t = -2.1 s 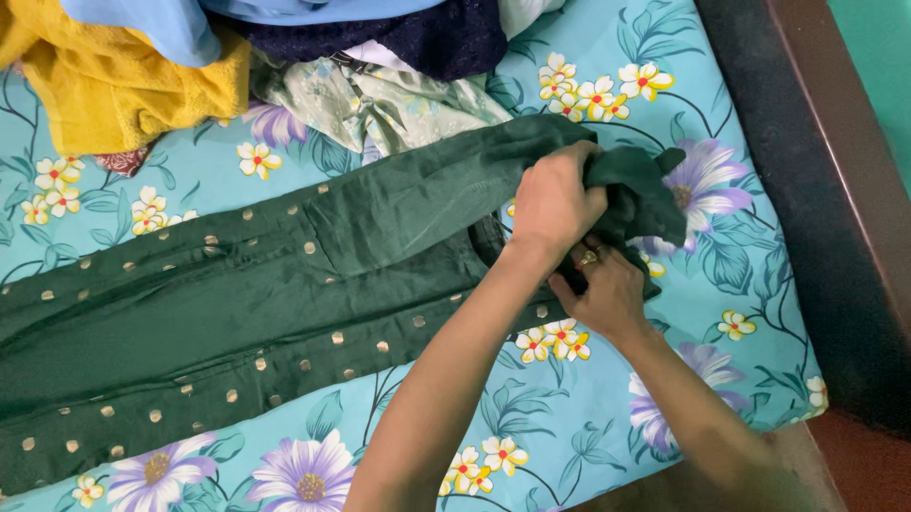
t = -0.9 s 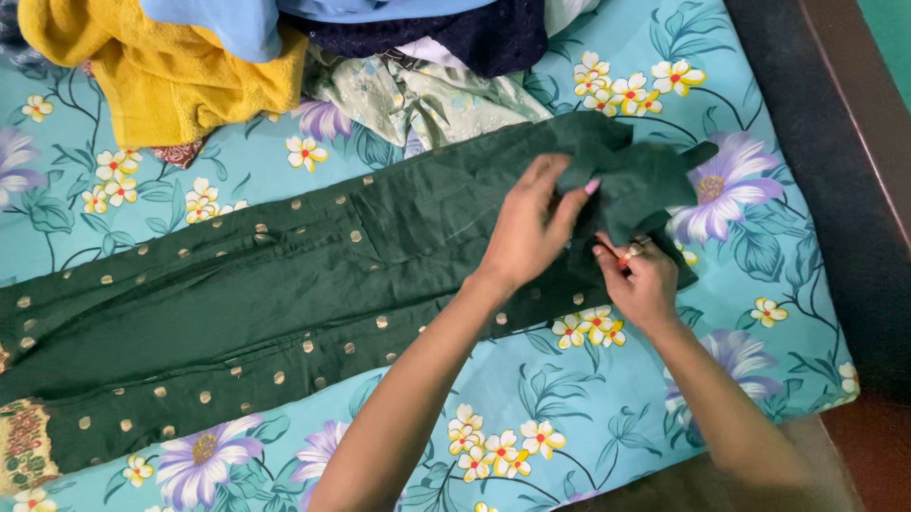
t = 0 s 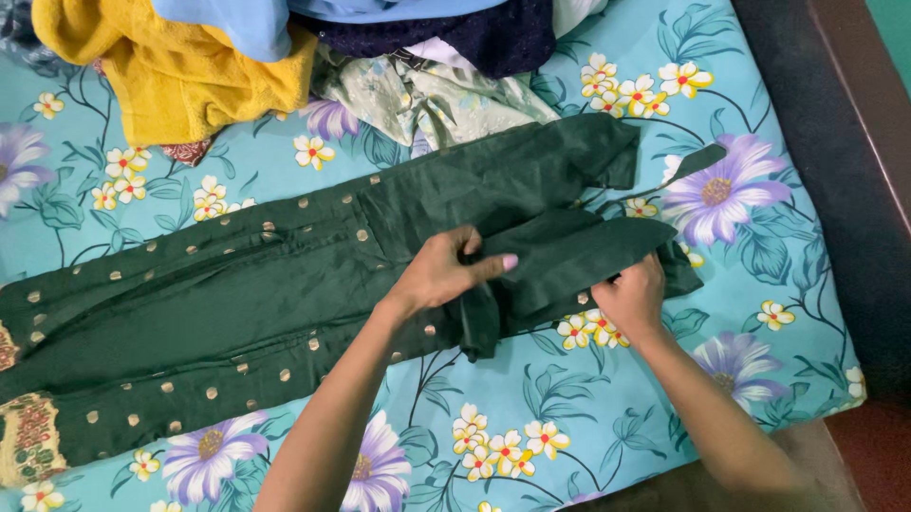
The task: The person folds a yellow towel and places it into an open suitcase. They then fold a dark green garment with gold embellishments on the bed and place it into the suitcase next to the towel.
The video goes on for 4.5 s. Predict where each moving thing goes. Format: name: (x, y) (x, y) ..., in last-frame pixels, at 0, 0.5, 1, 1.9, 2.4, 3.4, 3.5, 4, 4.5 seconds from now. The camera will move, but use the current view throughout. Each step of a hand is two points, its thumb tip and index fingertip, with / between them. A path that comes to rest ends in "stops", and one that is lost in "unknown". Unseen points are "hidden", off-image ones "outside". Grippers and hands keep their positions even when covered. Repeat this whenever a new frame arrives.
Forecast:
left hand: (497, 259)/(470, 263) (454, 268)/(443, 244) (553, 253)/(537, 217) (487, 284)/(477, 234) (438, 286)/(417, 238) (317, 298)/(265, 256) (303, 304)/(257, 257) (149, 338)/(102, 294) (77, 360)/(43, 323)
right hand: (594, 269)/(600, 250) (608, 265)/(630, 262) (619, 281)/(605, 272) (510, 279)/(511, 229) (459, 282)/(461, 235) (349, 292)/(367, 238) (333, 298)/(348, 243) (219, 308)/(225, 252) (100, 359)/(83, 311)

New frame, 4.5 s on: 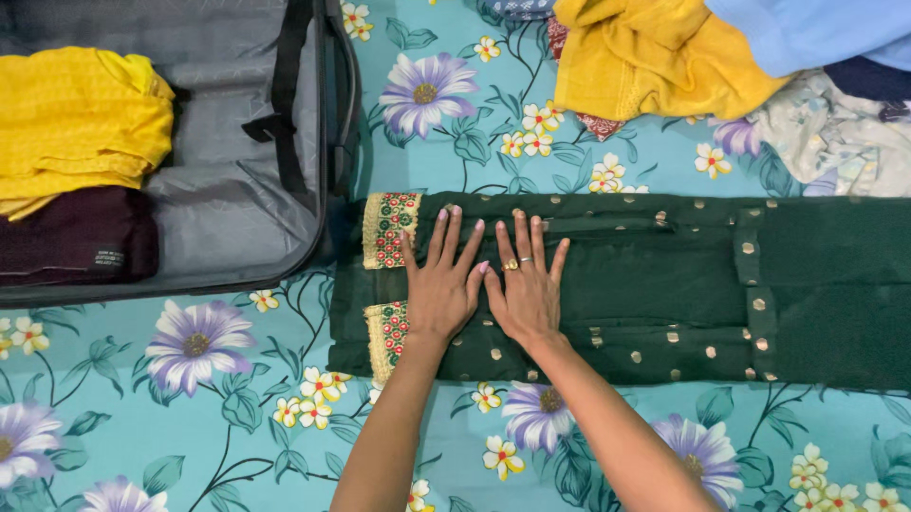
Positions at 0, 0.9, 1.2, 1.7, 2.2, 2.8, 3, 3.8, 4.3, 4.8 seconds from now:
dark green garment with gold embellishments: (683, 289) (651, 289) (645, 290) (663, 295) (702, 287) (703, 288) (708, 291) (732, 296) (793, 299) (817, 315)
left hand: (484, 264)/(480, 221) (425, 328)/(365, 305) (406, 338)/(385, 321) (459, 341)/(423, 293) (530, 349)/(523, 303) (528, 357)/(534, 315) (516, 331)/(456, 300) (542, 323)/(506, 311) (681, 354)/(657, 287) (801, 372)/(791, 306)
right hand: (487, 271)/(501, 223) (420, 271)/(440, 235) (360, 301)/(418, 228) (439, 243)/(446, 236) (541, 241)/(581, 218) (534, 229)/(533, 209) (510, 246)/(539, 210) (476, 278)/(530, 224) (645, 255)/(635, 253) (759, 272)/(758, 248)

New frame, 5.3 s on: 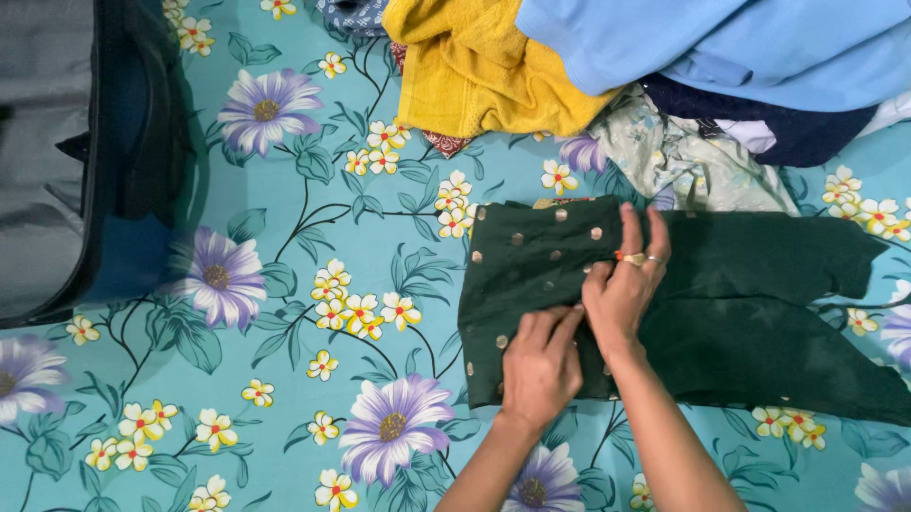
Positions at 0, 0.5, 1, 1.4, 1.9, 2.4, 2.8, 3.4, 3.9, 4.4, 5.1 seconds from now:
dark green garment with gold embellishments: (669, 306) (655, 300) (591, 293) (505, 290) (491, 292) (512, 296) (511, 297) (511, 301) (526, 297) (522, 301) (502, 301)
left hand: (568, 345)/(580, 309) (504, 252)/(453, 238) (418, 238)/(399, 232) (333, 247)/(301, 234) (408, 252)/(371, 217) (581, 305)/(563, 255) (657, 307)/(641, 253) (658, 312)/(641, 255) (654, 311)/(641, 256) (642, 357)/(609, 291) (638, 337)/(584, 287)
right hand: (604, 264)/(624, 210) (548, 265)/(575, 215) (470, 266)/(488, 214) (384, 270)/(396, 220) (476, 262)/(502, 218) (644, 263)/(651, 241) (730, 301)/(726, 265) (787, 305)/(796, 297) (692, 266)/(687, 238) (592, 302)/(585, 294) (653, 302)/(656, 285)

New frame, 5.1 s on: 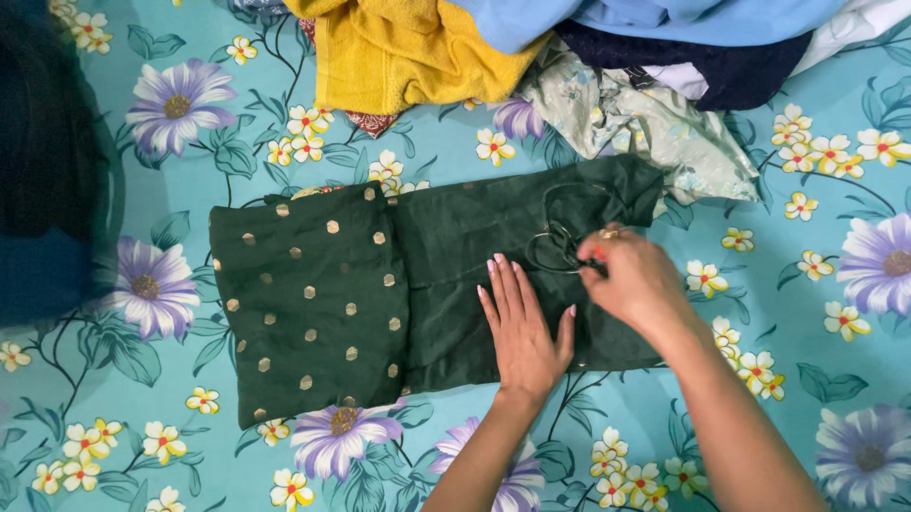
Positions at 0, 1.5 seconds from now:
left hand: (572, 309)/(512, 264) (622, 362)/(639, 301)
right hand: (587, 271)/(588, 253) (581, 219)/(602, 187)

